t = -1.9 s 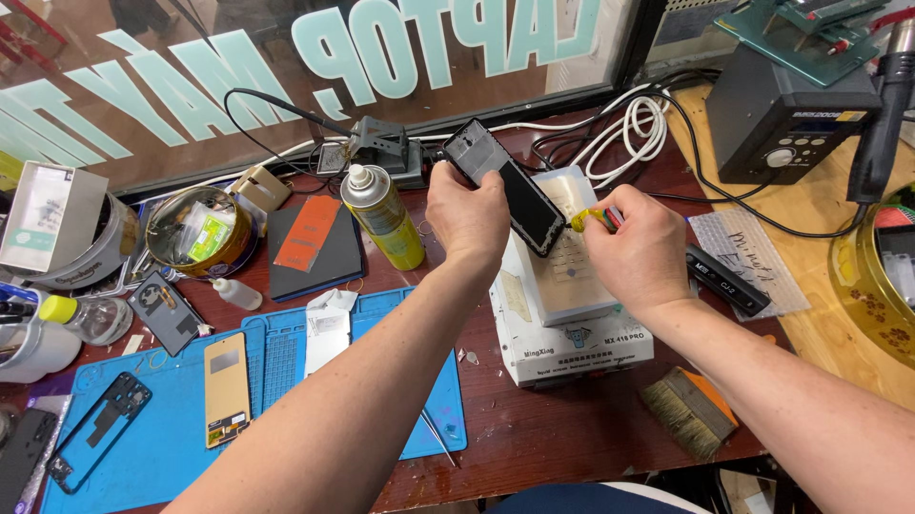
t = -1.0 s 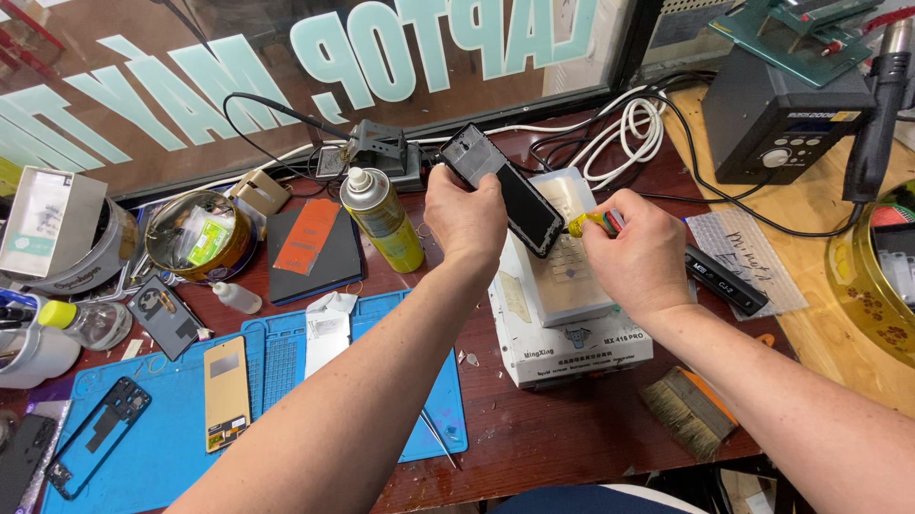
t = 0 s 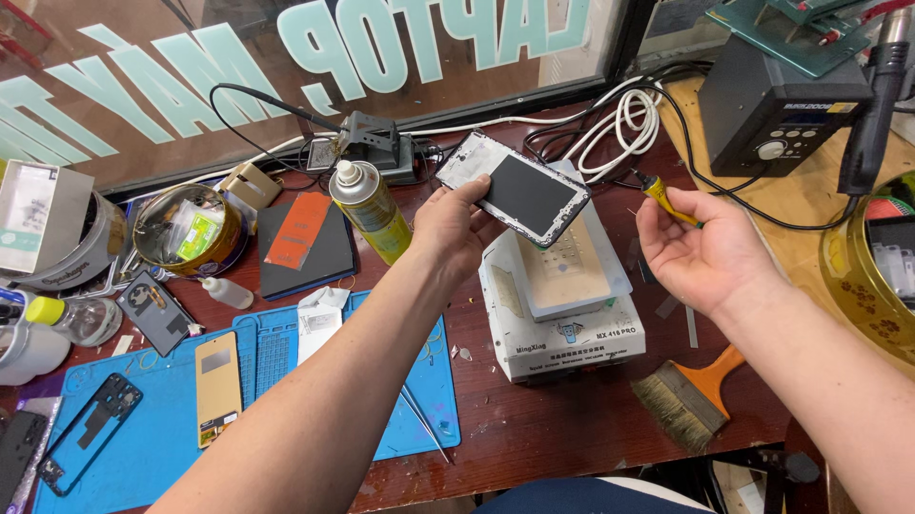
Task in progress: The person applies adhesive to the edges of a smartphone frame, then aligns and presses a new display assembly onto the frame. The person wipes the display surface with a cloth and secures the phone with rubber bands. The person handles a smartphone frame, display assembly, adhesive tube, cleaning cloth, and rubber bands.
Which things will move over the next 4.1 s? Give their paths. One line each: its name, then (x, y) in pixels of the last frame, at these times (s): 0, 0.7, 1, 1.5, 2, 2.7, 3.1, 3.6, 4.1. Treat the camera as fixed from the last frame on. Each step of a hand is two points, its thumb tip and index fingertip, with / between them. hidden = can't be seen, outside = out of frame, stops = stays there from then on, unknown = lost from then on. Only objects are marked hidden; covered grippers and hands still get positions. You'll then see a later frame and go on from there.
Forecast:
smartphone frame: (512, 188) (518, 187) (542, 241) (543, 253) (546, 266) stops
yellow adhesive tube: (669, 201) (678, 197) (685, 210) (681, 214) (597, 198) (322, 288) (301, 284) (333, 219) (351, 208)
small white tube cap: hidden hidden (403, 355) hidden hidden (411, 355) (386, 299) (317, 145) (355, 141)
left hand: (483, 178)/(479, 181) (493, 169)/(488, 170) (546, 211)/(541, 213) (543, 228)/(513, 217) (575, 212)/(575, 199) (326, 283)/(325, 279) (300, 265)/(314, 279) (338, 206)/(366, 212) (361, 200)/(382, 214)
right hand: (674, 189)/(664, 197) (688, 187)/(680, 190) (693, 198)/(686, 203) (687, 210)/(679, 208) (615, 192)/(593, 194) (414, 348)/(417, 331) (413, 325)/(409, 313) (351, 123)/(363, 112) (384, 118)/(390, 111)

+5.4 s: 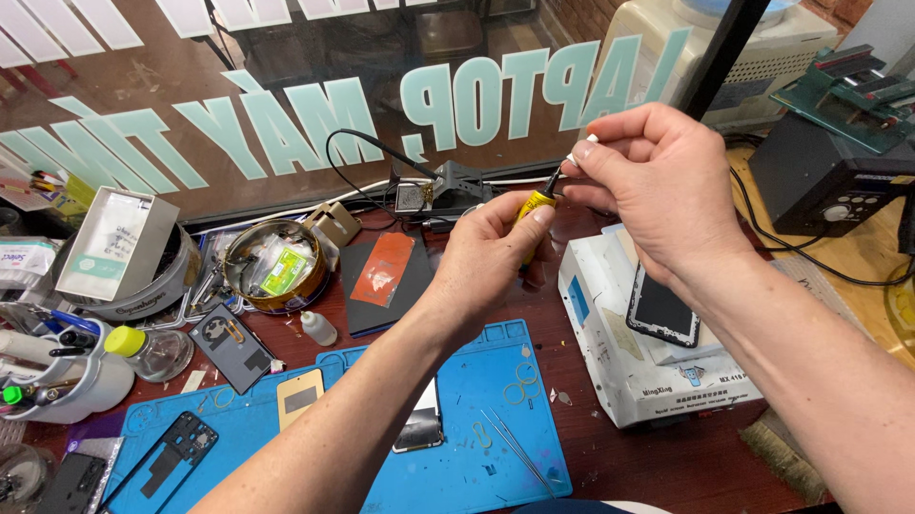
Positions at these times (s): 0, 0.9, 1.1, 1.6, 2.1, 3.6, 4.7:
yellow adhesive tube: (535, 217) (481, 268) (451, 278) (382, 280) (374, 295) stops
small white tube cap: (588, 143) (503, 257) (474, 272) (399, 271) (397, 279) stops
gold-backed display assembly: (300, 404) (300, 404) (300, 404) (300, 404) (300, 404) (460, 277) (877, 176)
left hand: (549, 206)/(562, 223) (498, 276)/(497, 274) (466, 287)/(464, 284) (397, 285)/(378, 267) (368, 332)/(369, 333) (428, 215)/(440, 218) (703, 245)/(687, 234)
right hand: (582, 147)/(588, 136) (504, 240)/(520, 259) (477, 254)/(498, 284) (477, 333)/(483, 343) (504, 375)/(509, 387) (507, 234)/(450, 258) (836, 173)/(795, 179)

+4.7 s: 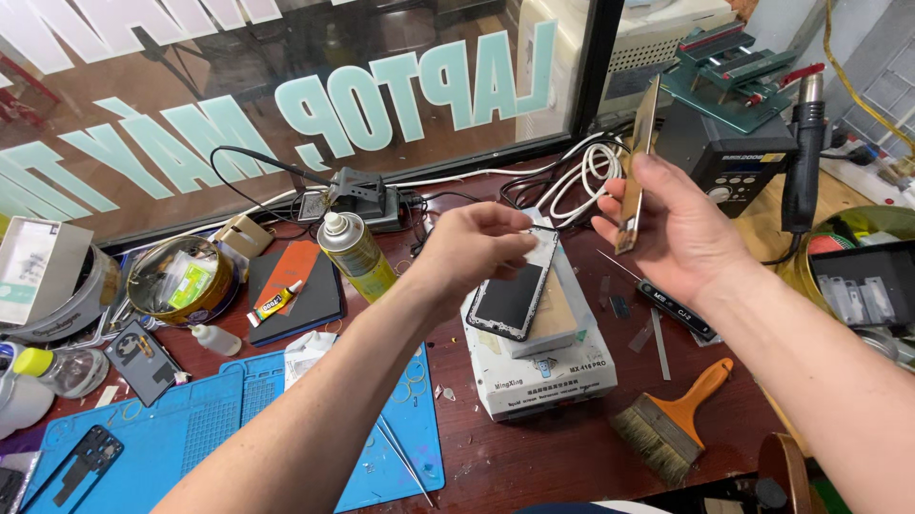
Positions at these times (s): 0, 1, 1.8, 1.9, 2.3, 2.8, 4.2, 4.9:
smartphone frame: (513, 283) (513, 283) (513, 283) (513, 283) (513, 283) (513, 283) (502, 235) (489, 200)
gold-backed display assembly: (638, 166) (563, 123) (560, 127) (558, 132) (612, 163) (583, 223) (590, 162) (598, 152)
left hand: (533, 240)/(529, 228) (570, 221)/(573, 225) (578, 224)/(577, 230) (578, 226)/(580, 233) (450, 227)/(455, 248) (479, 276)/(489, 308) (418, 207)/(486, 224) (375, 179)/(468, 178)
right hand: (646, 160)/(631, 167) (595, 143)/(585, 130) (594, 142)/(581, 136) (591, 149)/(577, 139) (653, 142)/(617, 165) (610, 206)/(585, 224) (621, 143)/(588, 165) (650, 140)/(610, 159)

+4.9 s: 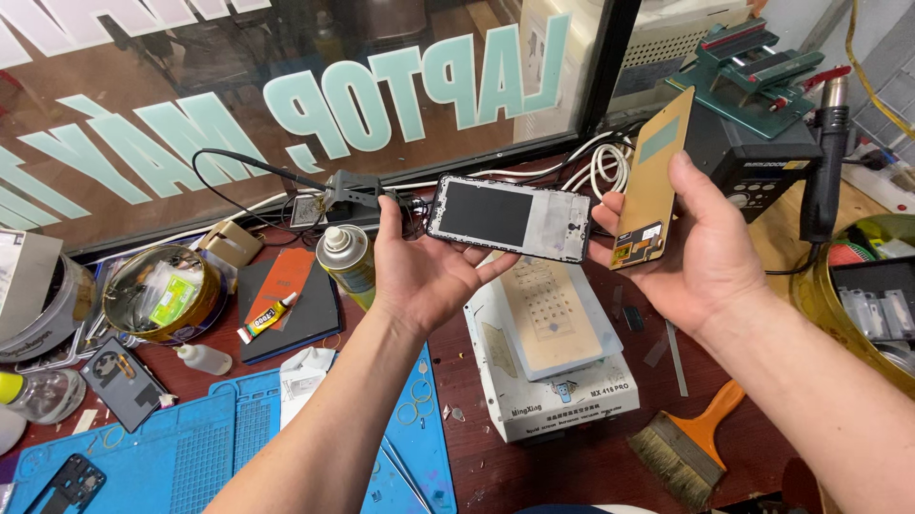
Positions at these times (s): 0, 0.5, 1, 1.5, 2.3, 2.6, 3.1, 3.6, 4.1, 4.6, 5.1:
smartphone frame: (509, 218) (486, 231) (491, 231) (498, 219) (503, 210) (503, 212) (513, 222) (509, 220) (509, 225) stops
gold-backed display assembly: (652, 178) (649, 201) (641, 149) (542, 174) (533, 193) (533, 197) (593, 164) (656, 145) (635, 171) stops
left hand: (378, 190)/(478, 187) (384, 208)/(480, 187) (436, 192)/(501, 184) (447, 165)/(527, 147) (468, 160)/(543, 150) (473, 158)/(546, 154) (464, 162)/(527, 173) (454, 162)/(517, 173) (456, 166)/(522, 178) (454, 169)/(519, 177) (457, 174)/(519, 186)
right hand: (686, 153)/(635, 170) (689, 173)/(631, 188) (664, 128)/(625, 146) (528, 206)/(553, 134) (521, 222)/(550, 153) (521, 224)/(550, 158) (601, 165)/(579, 145) (717, 126)/(612, 120) (685, 153)/(594, 143) (685, 153)/(600, 141) (688, 156)/(596, 149)

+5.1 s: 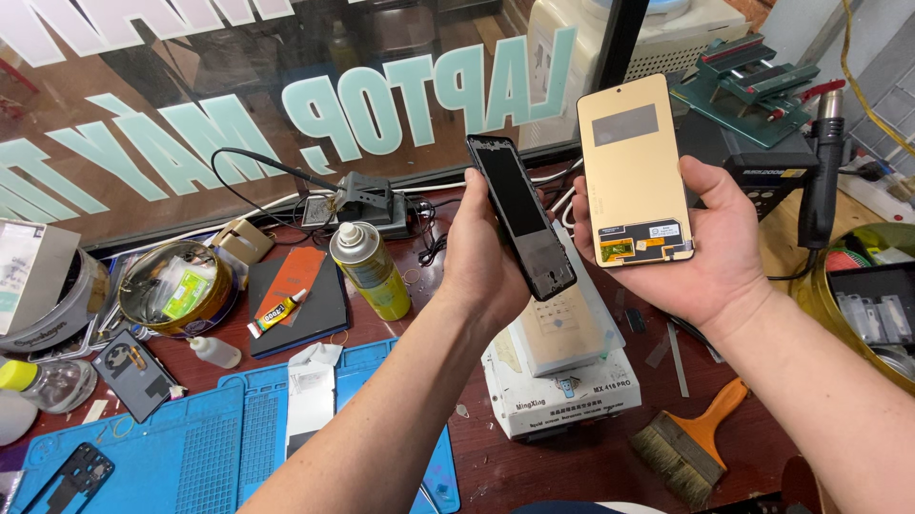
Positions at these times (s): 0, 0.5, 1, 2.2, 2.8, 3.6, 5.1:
gold-backed display assembly: (635, 170) (636, 171) (637, 180) (538, 206) (532, 213) (538, 214) (521, 226)
left hand: (468, 173)/(527, 184) (471, 171)/(528, 180) (469, 172)/(525, 181) (476, 176)/(544, 172) (485, 174)/(551, 175) (485, 174)/(550, 172) (473, 184)/(537, 189)
right hand: (687, 155)/(601, 149) (686, 158)/(606, 153) (683, 162)/(608, 155) (530, 232)/(550, 174) (526, 239)/(549, 189) (529, 233)/(543, 189) (508, 243)/(532, 197)

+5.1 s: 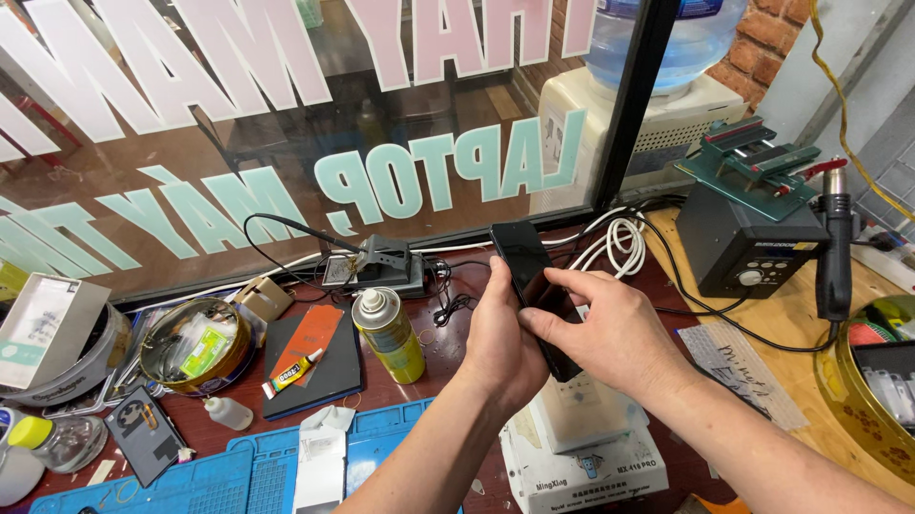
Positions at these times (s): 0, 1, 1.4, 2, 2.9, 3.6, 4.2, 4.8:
smartphone frame: (532, 303) (528, 304) (533, 278) (524, 280) (524, 284) (539, 291) (565, 327) (550, 333)
gold-backed display assembly: (538, 300) (530, 302) (533, 277) (524, 278) (524, 283) (546, 292) hidden hidden
left hand: (491, 258)/(552, 264) (486, 267)/(541, 259) (478, 243)/(543, 239) (471, 247)/(527, 236) (473, 246)/(527, 246) (521, 254)/(543, 260) (549, 326)/(552, 311) (536, 330)/(534, 324)
right hand: (525, 318)/(548, 271) (537, 323)/(542, 275) (588, 260)/(575, 260) (590, 299)/(588, 307) (567, 314)/(568, 313) (559, 336)/(547, 297) (604, 310)/(581, 321) (588, 288)/(580, 293)

